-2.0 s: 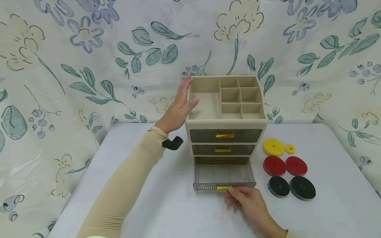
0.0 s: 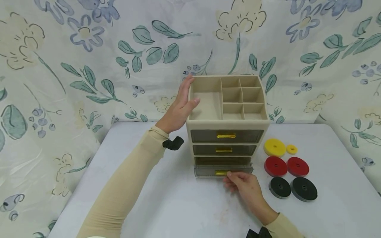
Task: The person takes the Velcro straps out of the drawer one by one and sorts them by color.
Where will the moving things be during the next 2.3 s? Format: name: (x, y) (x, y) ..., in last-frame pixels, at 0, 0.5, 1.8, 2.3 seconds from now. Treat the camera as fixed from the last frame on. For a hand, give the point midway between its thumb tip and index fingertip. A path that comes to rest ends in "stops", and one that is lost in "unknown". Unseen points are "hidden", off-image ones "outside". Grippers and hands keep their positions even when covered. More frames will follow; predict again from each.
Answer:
clear plastic drawer with gold handle: (223, 169) (223, 166) (222, 162) (223, 161)
right hand: (216, 174) (216, 171) (216, 164) (216, 163)

